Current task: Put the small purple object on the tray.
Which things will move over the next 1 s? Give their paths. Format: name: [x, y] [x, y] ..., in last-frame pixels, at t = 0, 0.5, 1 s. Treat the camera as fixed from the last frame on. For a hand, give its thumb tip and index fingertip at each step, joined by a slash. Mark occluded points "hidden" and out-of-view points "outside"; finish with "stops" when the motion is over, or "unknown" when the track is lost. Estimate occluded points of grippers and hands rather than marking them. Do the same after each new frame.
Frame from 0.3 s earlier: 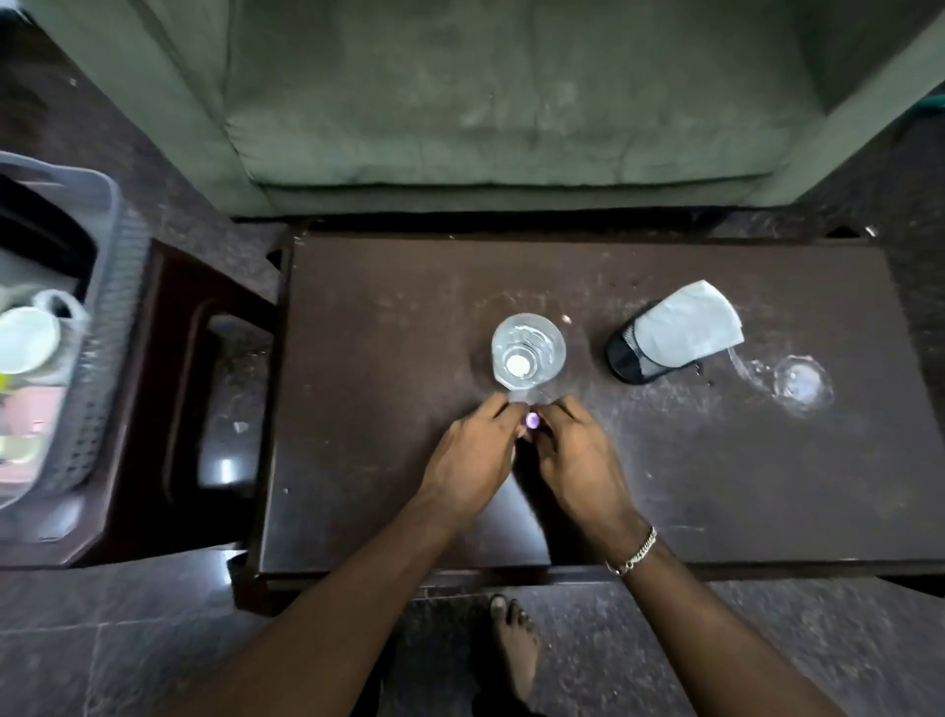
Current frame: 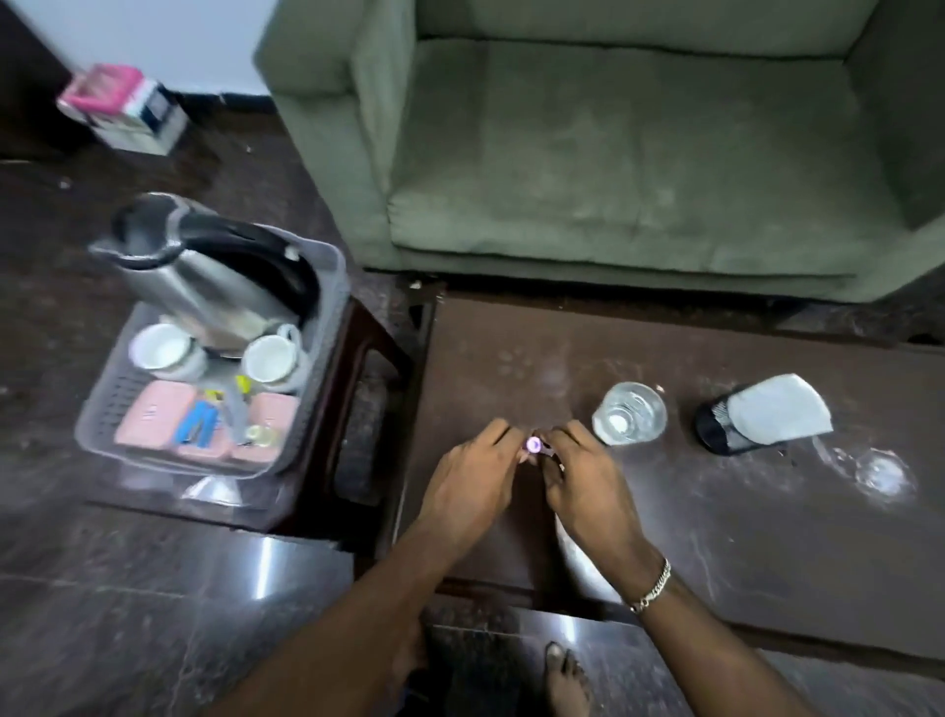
small purple object: [533, 444] [222, 379] [133, 405]
left hand: [526, 449]/[529, 434] [200, 389]/[217, 380] [111, 420]/[130, 412]
right hand: [547, 459]/[540, 454] [244, 391]/[231, 374] [133, 415]/[145, 405]

